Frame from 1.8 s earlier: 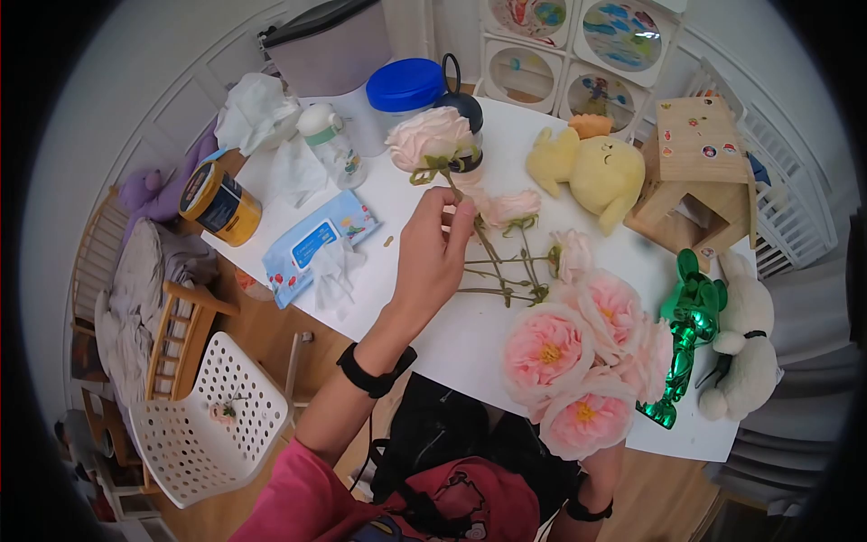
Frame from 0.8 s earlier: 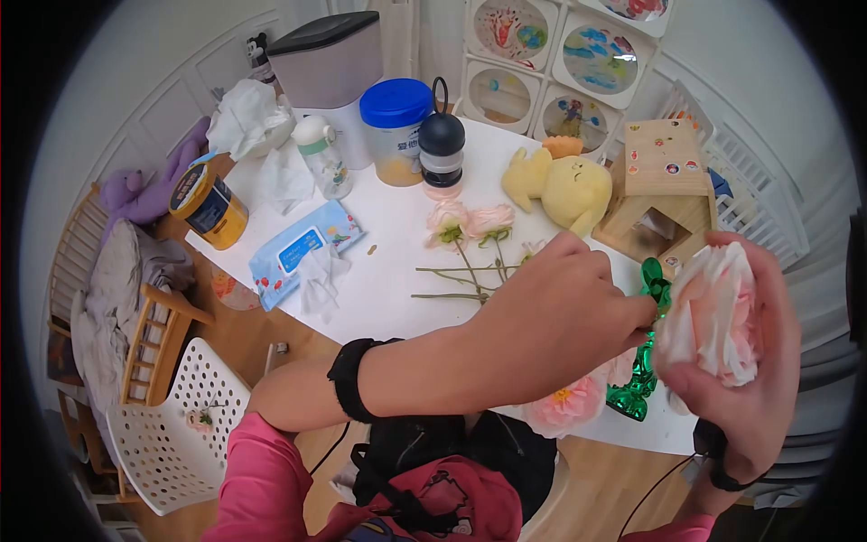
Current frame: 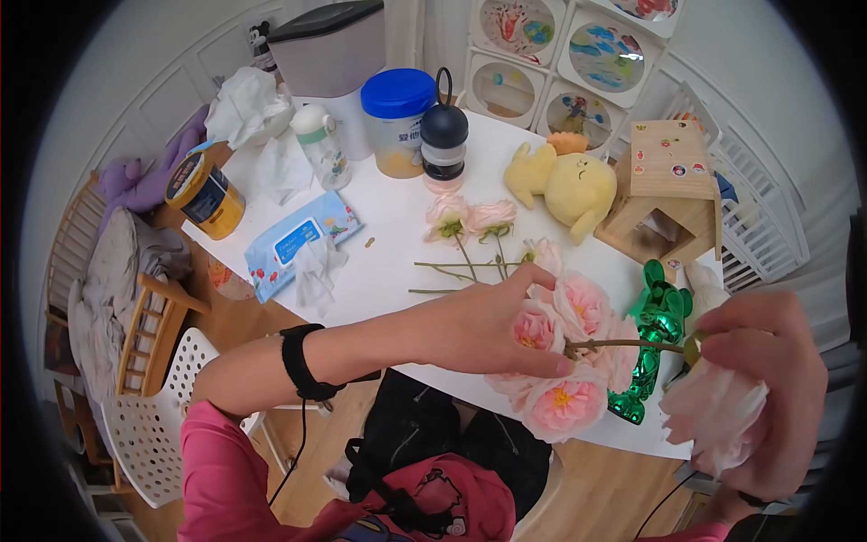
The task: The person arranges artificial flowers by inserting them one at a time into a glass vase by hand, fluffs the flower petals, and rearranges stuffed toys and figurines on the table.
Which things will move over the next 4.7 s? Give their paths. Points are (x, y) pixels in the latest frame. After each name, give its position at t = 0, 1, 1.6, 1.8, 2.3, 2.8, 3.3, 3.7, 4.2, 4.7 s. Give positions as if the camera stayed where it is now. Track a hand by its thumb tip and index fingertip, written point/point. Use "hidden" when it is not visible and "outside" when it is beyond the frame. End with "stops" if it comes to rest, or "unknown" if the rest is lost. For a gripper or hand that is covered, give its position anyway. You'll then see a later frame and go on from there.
bouquet of pink roses in a vase: (569, 352) (565, 354) (566, 352) (567, 353) (563, 356) (574, 387) (568, 385) (551, 356) (555, 345) (553, 339)
large pink artificial rose: (715, 404) (621, 387) (616, 333) (608, 339) (604, 349) (620, 345) (609, 347) (608, 344) (612, 344) (603, 338)
left hand: (563, 376)/(535, 287) (519, 396)/(556, 375) (548, 413)/(555, 379) (541, 404)/(556, 373) (527, 404)/(536, 387) (604, 352)/(589, 302) (583, 361)/(590, 303) (563, 288)/(528, 280) (551, 303)/(550, 292) (554, 294)/(557, 283)
right hand: (667, 445)/(723, 345) (623, 413)/(613, 347) (624, 385)/(638, 349) (618, 389)/(623, 358) (626, 393)/(616, 366) (619, 352)/(611, 345) (624, 357)/(621, 345) (591, 410)/(617, 385) (594, 405)/(599, 375) (587, 403)/(591, 370)

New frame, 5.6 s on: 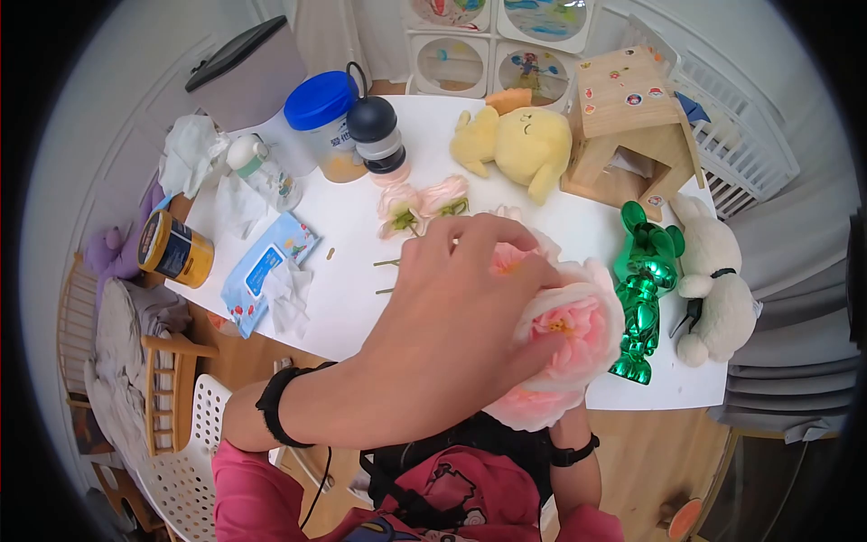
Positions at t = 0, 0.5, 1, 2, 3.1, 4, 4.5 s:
bouquet of pink roses in a vase: (535, 332) (526, 331) (525, 331) (476, 329) (481, 310) (488, 314) (500, 331)
large pink artificial rose: (569, 328) (547, 326) (538, 323) (468, 335) (501, 318) (519, 329) (538, 350)
left hand: (539, 338)/(542, 279) (516, 330)/(522, 278) (508, 323)/(523, 272) (416, 441)/(402, 417) (463, 353)/(448, 302) (458, 333)/(453, 300) (485, 362)/(480, 334)
right hand: (548, 310)/(585, 265) (557, 339)/(563, 291) (517, 350)/(555, 304) (480, 384)/(517, 340) (494, 341)/(511, 327) (500, 365)/(520, 337) unknown

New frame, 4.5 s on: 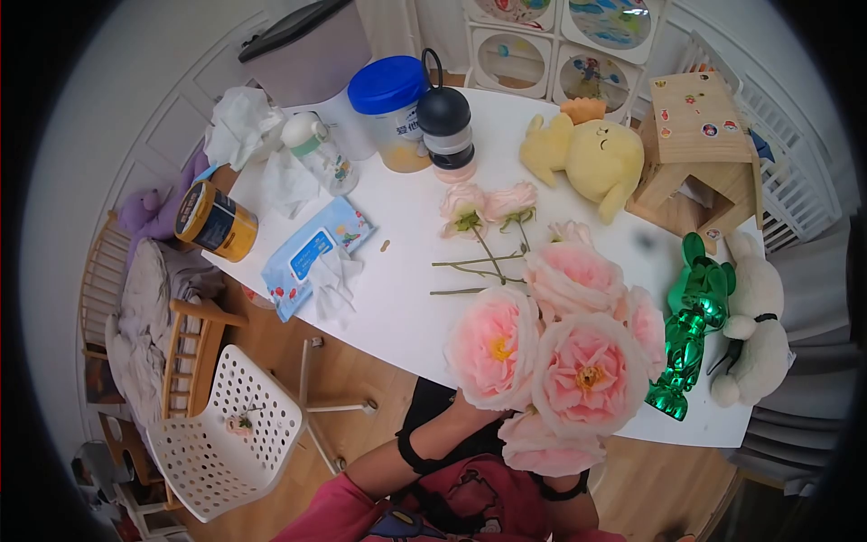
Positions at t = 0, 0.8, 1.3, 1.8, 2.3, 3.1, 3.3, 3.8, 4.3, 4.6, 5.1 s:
bouquet of pink roses in a vase: (553, 350) (559, 358) (558, 361) stops
left hand: (533, 379)/(532, 350) (542, 392)/(545, 371) (521, 394)/(526, 375) (520, 389)/(520, 368) (493, 354)/(496, 341) (514, 368)/(521, 347) (512, 367)/(519, 347) (509, 363)/(516, 341) (508, 361)/(513, 338) (507, 362)/(512, 338) (513, 360)/(518, 333)

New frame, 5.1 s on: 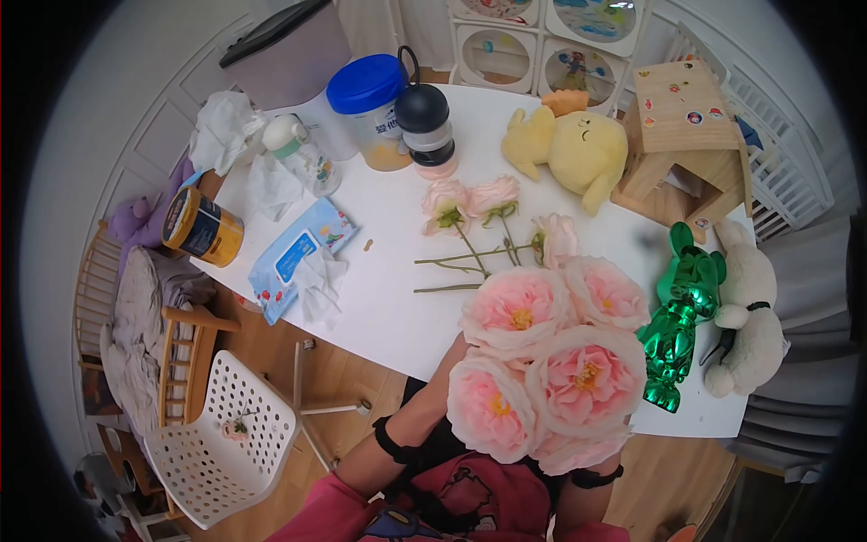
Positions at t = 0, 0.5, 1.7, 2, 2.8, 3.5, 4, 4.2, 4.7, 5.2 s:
bouquet of pink roses in a vase: (547, 360) (547, 361) (544, 345) (542, 344) (544, 346) (548, 349) (550, 349) (550, 345) (588, 299) (603, 292)
large pink artificial rose: (585, 378) (585, 375) (578, 373) (572, 375) (572, 374) (576, 378) (579, 377) (581, 374) (632, 313) (645, 309)
pink artificial rose: (554, 237) (554, 237) (554, 237) (554, 237) (554, 237) (554, 237) (554, 237) (554, 237) (525, 226) (496, 211)
right hand: (578, 375)/(585, 343) (587, 374)/(582, 351) (555, 380)/(570, 351) (558, 387)/(576, 358) (575, 380)/(613, 354) (528, 389)/(554, 346) (544, 391)/(592, 343) (561, 376)/(576, 344) (573, 356)/(581, 324) (580, 350)/(594, 322)

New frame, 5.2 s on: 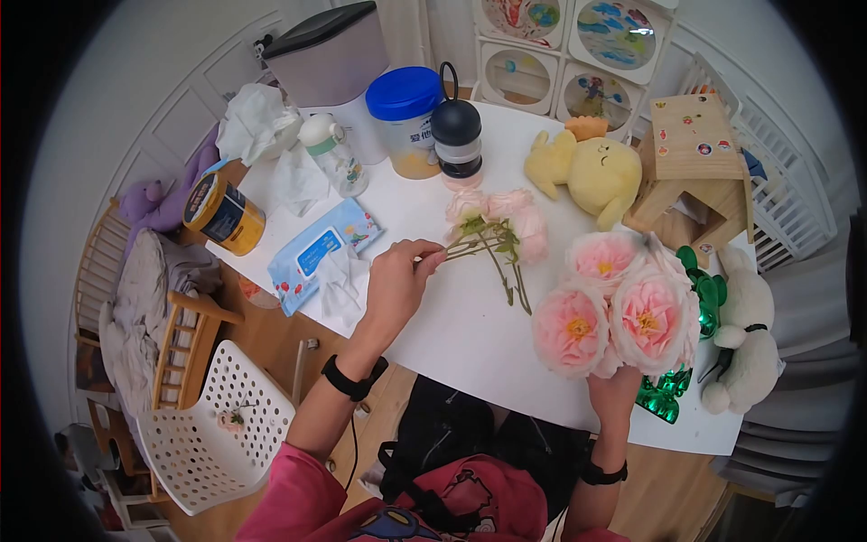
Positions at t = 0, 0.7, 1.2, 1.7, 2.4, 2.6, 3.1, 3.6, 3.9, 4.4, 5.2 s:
pink artificial rose: (522, 224) (492, 169) (395, 150) (630, 465) (670, 500) (645, 473) (624, 457) (634, 424) (625, 427) (605, 393) (609, 384)
left hand: (439, 257)/(437, 249) (421, 236)/(413, 240) (417, 266)/(424, 278) (513, 427)/(510, 434) (580, 348)/(589, 307) (583, 346)/(589, 312) (585, 347)/(588, 321) (592, 349)/(589, 327) (595, 346)/(592, 324) (593, 354)/(590, 331) (592, 351)/(589, 322)
right hand: (588, 359)/(603, 333) (585, 369)/(593, 343) (590, 409)/(617, 379) (545, 441)/(552, 416) (653, 398)/(654, 383) (623, 388)/(628, 362) (610, 354)/(611, 350) (608, 373)/(621, 367) (617, 406)/(628, 396) (592, 391)/(606, 379) (573, 373)/(618, 365)

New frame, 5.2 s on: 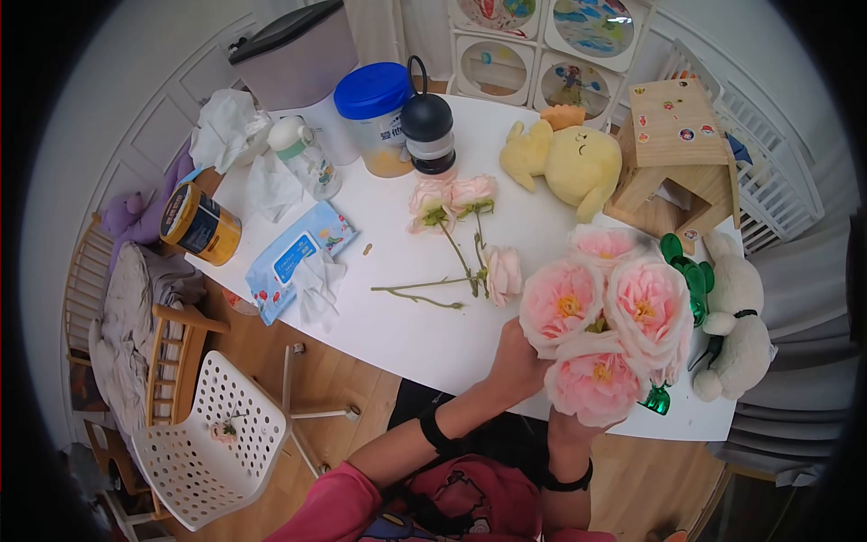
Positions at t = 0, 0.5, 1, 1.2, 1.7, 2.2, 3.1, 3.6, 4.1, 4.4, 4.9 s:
pink artificial rose: (596, 379) (605, 391) (597, 386) (597, 386) (595, 388) (595, 388) (625, 387) (602, 384) (581, 372) (590, 377) (591, 376)
pink artificial rose with bud: (501, 272) (501, 272) (488, 267) (474, 248) (340, 241) (558, 476) (735, 467) (739, 489) (735, 472) (709, 464) (694, 433)
left hand: (576, 348)/(572, 318) (459, 325)/(465, 300) (412, 313)/(415, 304) (407, 313)/(403, 309) (319, 380)/(314, 381) (462, 484)/(468, 481) (585, 380)/(598, 351) (586, 383)/(607, 353) (590, 383)/(594, 353) (601, 380)/(608, 348) (598, 381)/(606, 354)
right hand: (558, 369)/(604, 359) (591, 390)/(627, 370) (580, 402)/(585, 369) (571, 412)/(578, 377) (512, 470)/(509, 420) (508, 496)/(493, 448) (665, 407)/(669, 403) (685, 413)/(685, 404) (666, 398)/(674, 392) (640, 380)/(657, 377) (613, 371)/(645, 364)

